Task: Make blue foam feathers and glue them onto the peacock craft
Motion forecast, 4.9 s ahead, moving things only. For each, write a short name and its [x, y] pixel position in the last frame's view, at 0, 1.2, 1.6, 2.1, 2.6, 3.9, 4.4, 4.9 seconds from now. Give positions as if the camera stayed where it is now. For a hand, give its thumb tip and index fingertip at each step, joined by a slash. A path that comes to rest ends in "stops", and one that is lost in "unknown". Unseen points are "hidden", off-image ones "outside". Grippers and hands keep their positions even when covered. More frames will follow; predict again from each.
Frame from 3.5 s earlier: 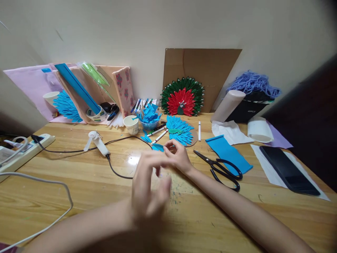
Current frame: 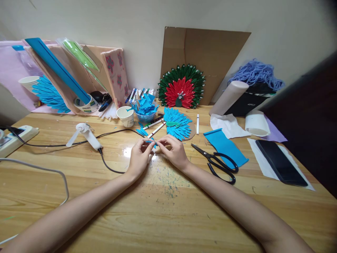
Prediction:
left hand: [155, 143]/[154, 143] [158, 145]/[158, 147] [156, 145]/[158, 149] [155, 144]/[154, 151] [155, 144]/[155, 149] [155, 143]/[155, 145] stops

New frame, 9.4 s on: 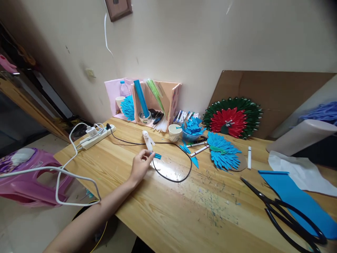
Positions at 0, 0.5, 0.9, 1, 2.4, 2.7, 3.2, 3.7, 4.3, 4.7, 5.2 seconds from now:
small blue feather piece: [157, 156] [142, 146] [140, 146] [139, 145] [142, 147] [141, 147] [141, 147] [141, 147] [141, 147] [139, 146] [170, 157]
white hot glue gun: [148, 142] [148, 142] [148, 142] [148, 142] [157, 150] [157, 150] [157, 149] [156, 150] [157, 149] [155, 139] [152, 138]
left hand: [155, 153]/[154, 155] [139, 144]/[139, 146] [137, 143]/[137, 146] [136, 143]/[136, 146] [139, 146]/[140, 148] [139, 146]/[140, 148] [139, 145]/[139, 147] [139, 145]/[140, 147] [139, 146]/[139, 147] [137, 144]/[137, 146] [169, 153]/[167, 155]

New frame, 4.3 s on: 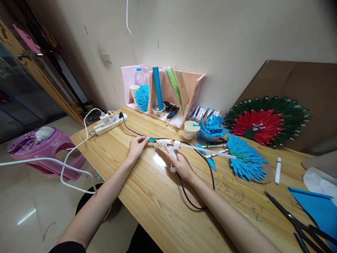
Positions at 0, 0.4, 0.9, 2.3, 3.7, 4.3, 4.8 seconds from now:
small blue feather piece: [152, 140] [151, 139] [184, 155] [248, 180] stops
white hot glue gun: [169, 145] [168, 133] [165, 132] stops
left hand: [150, 138]/[150, 140] [149, 137]/[148, 138] [184, 151]/[180, 153] [247, 173]/[240, 177] [250, 178]/[242, 185] [247, 174]/[239, 182] [248, 177]/[240, 183]
right hand: [168, 154]/[168, 160] [165, 140]/[165, 145] [202, 156]/[198, 153] [256, 188]/[254, 184] [259, 188]/[256, 187] stops

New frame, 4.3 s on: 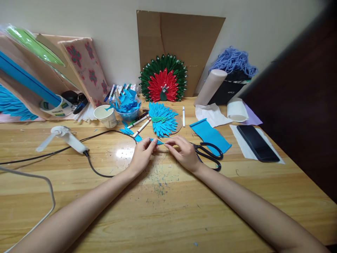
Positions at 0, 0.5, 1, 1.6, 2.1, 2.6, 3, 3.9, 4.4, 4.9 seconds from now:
left hand: [158, 140]/[157, 149] [159, 141]/[158, 149] [161, 142]/[159, 151] [157, 140]/[157, 148] [159, 141]/[159, 140] [162, 145]/[162, 143] [160, 144]/[161, 143] [156, 140]/[154, 138] [151, 138]/[149, 137] [154, 142]/[155, 141]
right hand: [168, 146]/[166, 146] [167, 146]/[165, 147] [167, 148]/[166, 149] [166, 148]/[166, 149] [169, 144]/[167, 144] [170, 142]/[168, 143] [170, 142]/[167, 143] [169, 143]/[167, 143] [172, 138]/[170, 140] [173, 138]/[170, 138]

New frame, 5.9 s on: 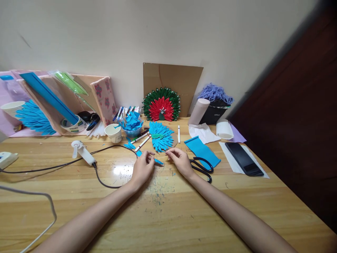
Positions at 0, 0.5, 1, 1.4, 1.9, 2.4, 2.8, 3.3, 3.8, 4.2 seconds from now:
small blue feather piece: hidden hidden [133, 117] [145, 127] [149, 150] [156, 156] stops
left hand: [153, 158]/[155, 156] [154, 158]/[155, 156] [130, 145]/[131, 142] [141, 151]/[142, 149] [147, 147]/[148, 148] [158, 158]/[158, 158] [157, 156]/[157, 160] stops
right hand: [168, 152]/[166, 154] [168, 152]/[166, 153] [137, 118]/[133, 119] [140, 126]/[141, 128] [153, 156]/[154, 152] [159, 155]/[158, 155] [159, 156]/[157, 156] [160, 158]/[156, 158] [158, 160]/[155, 158] [159, 157]/[157, 156]

